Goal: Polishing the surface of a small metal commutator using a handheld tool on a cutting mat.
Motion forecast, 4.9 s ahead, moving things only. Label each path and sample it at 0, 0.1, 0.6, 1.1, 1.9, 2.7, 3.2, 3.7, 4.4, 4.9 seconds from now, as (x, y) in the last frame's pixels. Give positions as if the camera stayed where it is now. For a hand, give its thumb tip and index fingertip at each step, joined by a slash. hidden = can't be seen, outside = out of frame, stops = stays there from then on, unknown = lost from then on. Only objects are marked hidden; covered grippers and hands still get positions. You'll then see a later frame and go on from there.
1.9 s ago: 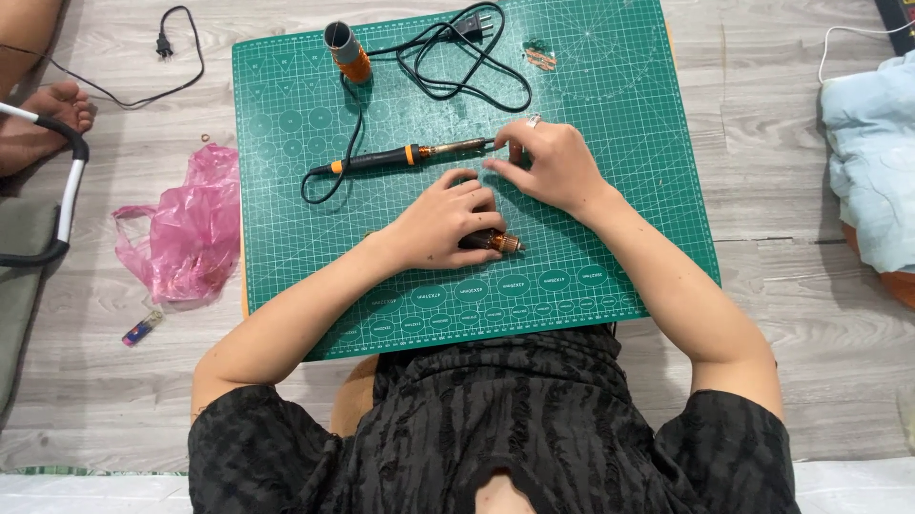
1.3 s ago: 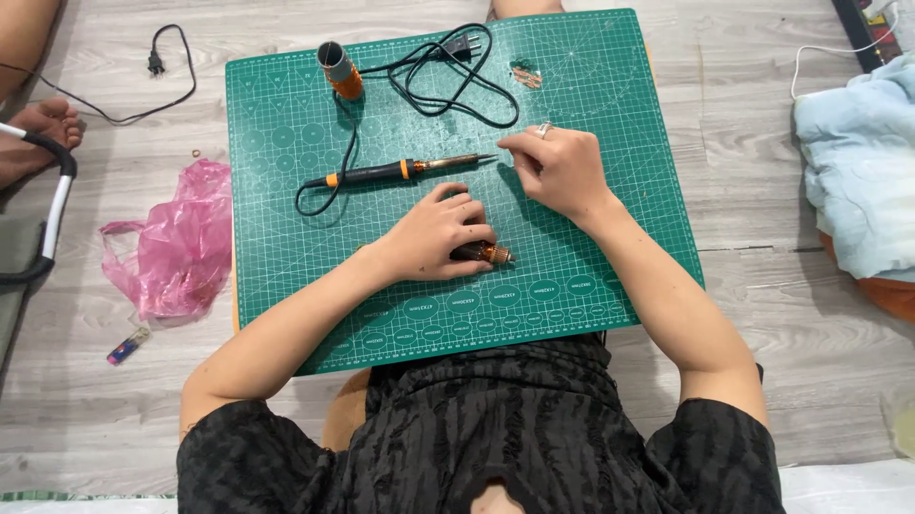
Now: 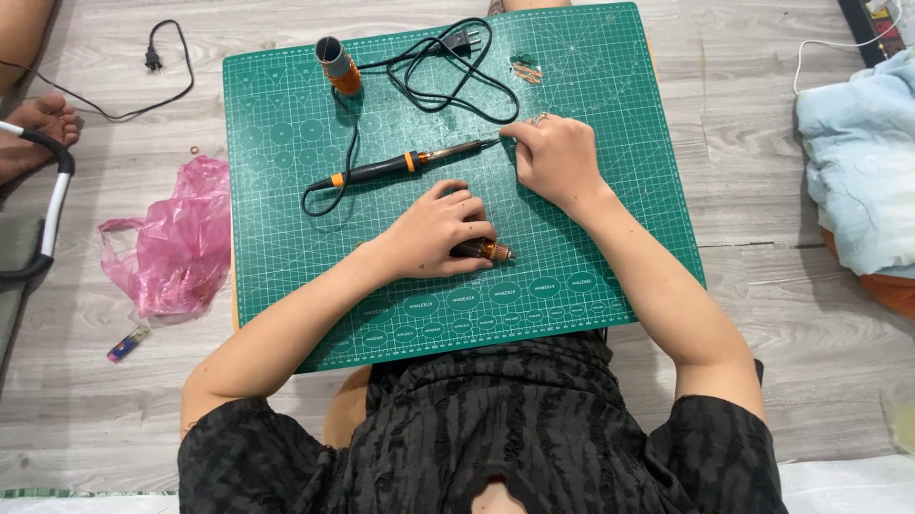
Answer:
right hand: (529, 138)/(507, 135) (528, 141)/(505, 135) (507, 154)/(510, 152) (506, 162)/(526, 165) (529, 126)/(539, 140) (555, 115)/(572, 100) (529, 132)/(525, 189) (500, 148)/(481, 133) (497, 156)/(496, 150) (494, 160)/(490, 159)

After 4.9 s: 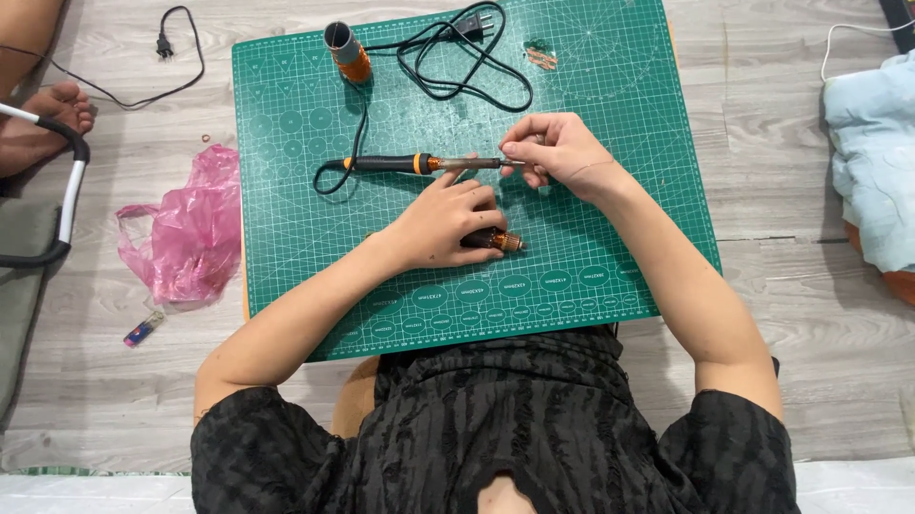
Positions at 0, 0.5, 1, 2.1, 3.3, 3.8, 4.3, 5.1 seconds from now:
right hand: (508, 149)/(503, 147) (510, 169)/(514, 170) (526, 123)/(527, 125) (542, 151)/(534, 151) (515, 168)/(526, 147) (512, 181)/(510, 186) (529, 145)/(515, 150) (556, 130)/(559, 139)

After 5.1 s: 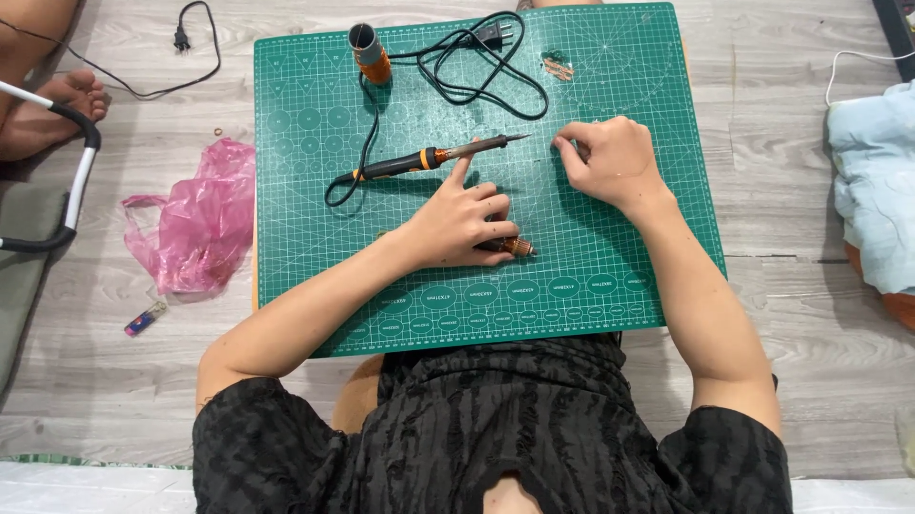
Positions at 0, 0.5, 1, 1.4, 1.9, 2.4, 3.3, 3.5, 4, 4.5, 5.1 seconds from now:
motor armature with copper commutator: (495, 244) (495, 244) (497, 241) (497, 242) (495, 243) (497, 244) (498, 242) (498, 241) (497, 237) (501, 234) (492, 224)
left hand: (510, 248)/(512, 230) (510, 247)/(512, 230) (512, 246)/(511, 228) (512, 246)/(506, 230) (511, 245)/(509, 229) (510, 243)/(512, 227) (511, 244)/(508, 226) (511, 243)/(507, 226) (513, 243)/(508, 223) (516, 245)/(508, 220) (511, 236)/(475, 196)
right hand: (566, 139)/(569, 148) (560, 194)/(571, 202) (571, 177)/(559, 190) (605, 97)/(595, 97) (533, 140)/(498, 116) (554, 122)/(542, 122) (567, 154)/(569, 168) (575, 156)/(581, 172) (581, 146)/(578, 160) (577, 143)/(568, 154) (532, 176)/(534, 190)

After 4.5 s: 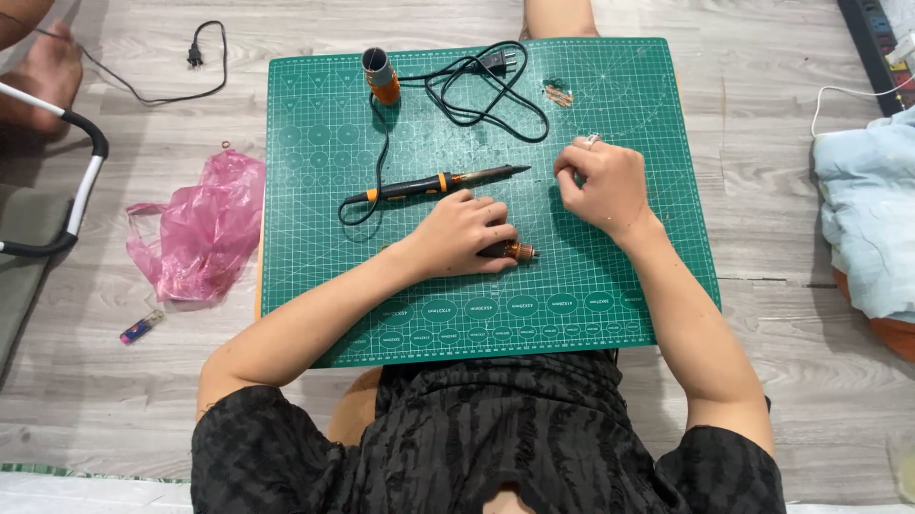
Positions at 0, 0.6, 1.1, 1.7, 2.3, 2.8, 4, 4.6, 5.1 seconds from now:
black and orange soldering iron: (442, 181) (418, 167) stops
motor armature with copper commutator: (497, 250) (489, 240) (485, 232) (491, 243) (473, 193) (472, 191) (482, 233) (485, 224) (484, 221)
left hand: (512, 261)/(505, 237) (508, 252)/(474, 213) (506, 242)/(463, 195) (511, 252)/(506, 226) (496, 196)/(491, 190) (493, 188)/(488, 194) (509, 252)/(502, 227) (513, 250)/(503, 216) (511, 236)/(496, 214)
right hand: (571, 165)/(563, 175) (528, 195)/(530, 209) (526, 200)/(530, 212) (554, 183)/(542, 175) (558, 197)/(544, 168) (516, 199)/(510, 195) (514, 213)/(517, 211) (510, 209)/(528, 213) (508, 206)/(533, 215)

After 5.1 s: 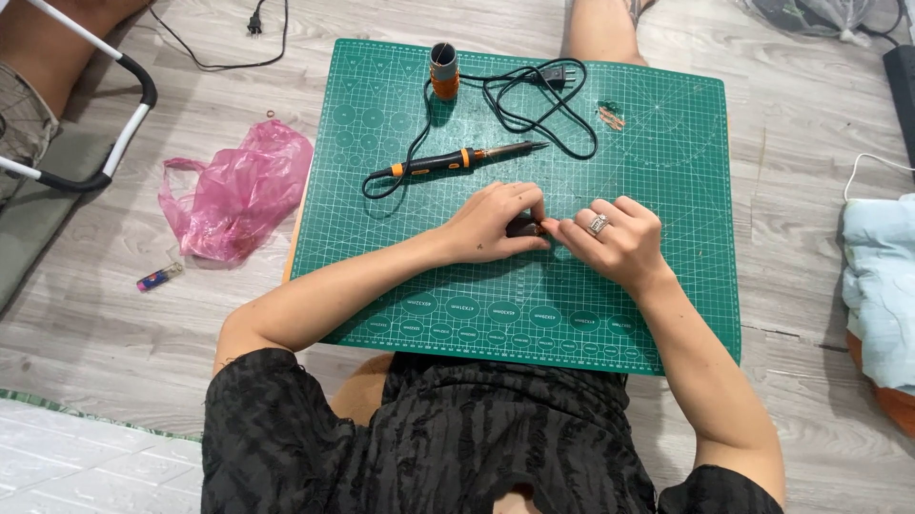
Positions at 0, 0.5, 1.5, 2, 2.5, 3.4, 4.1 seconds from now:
motor armature with copper commutator: (523, 227) (519, 211) (525, 237) (523, 234) (518, 213) (514, 199) (513, 194)
left hand: (547, 245)/(537, 222) (547, 222)/(532, 206) (547, 256)/(542, 232) (546, 257)/(542, 228) (543, 219)/(536, 209) (538, 202)/(529, 193) (532, 195)/(525, 187)
right hand: (552, 215)/(575, 228) (550, 214)/(558, 222) (554, 216)/(567, 217) (548, 219)/(568, 226) (556, 215)/(563, 221) (568, 198)/(568, 207) (558, 218)/(552, 224)

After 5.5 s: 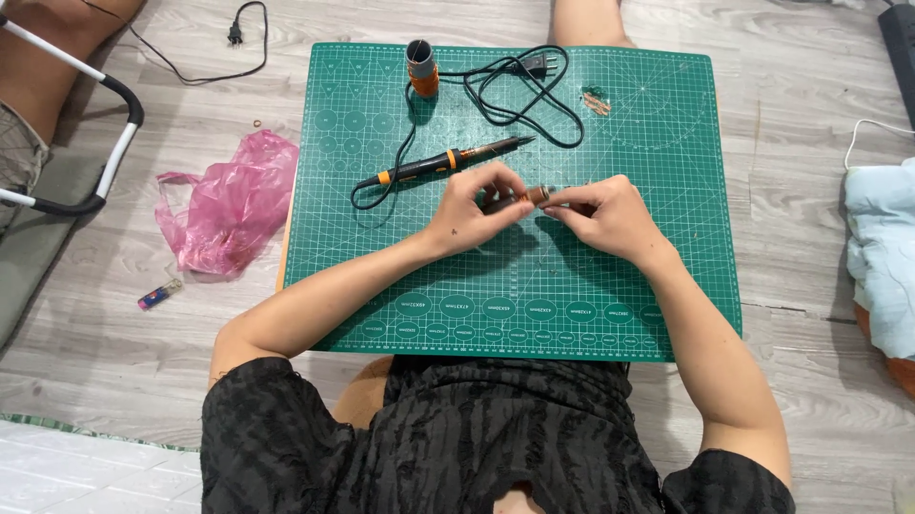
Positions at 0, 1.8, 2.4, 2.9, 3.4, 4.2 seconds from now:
motor armature with copper commutator: (508, 200) (522, 234) stops
left hand: (530, 205)/(524, 196) (544, 247)/(541, 227) (546, 249)/(542, 227) (544, 250)/(541, 233) (543, 254)/(536, 231) (542, 250)/(536, 226)

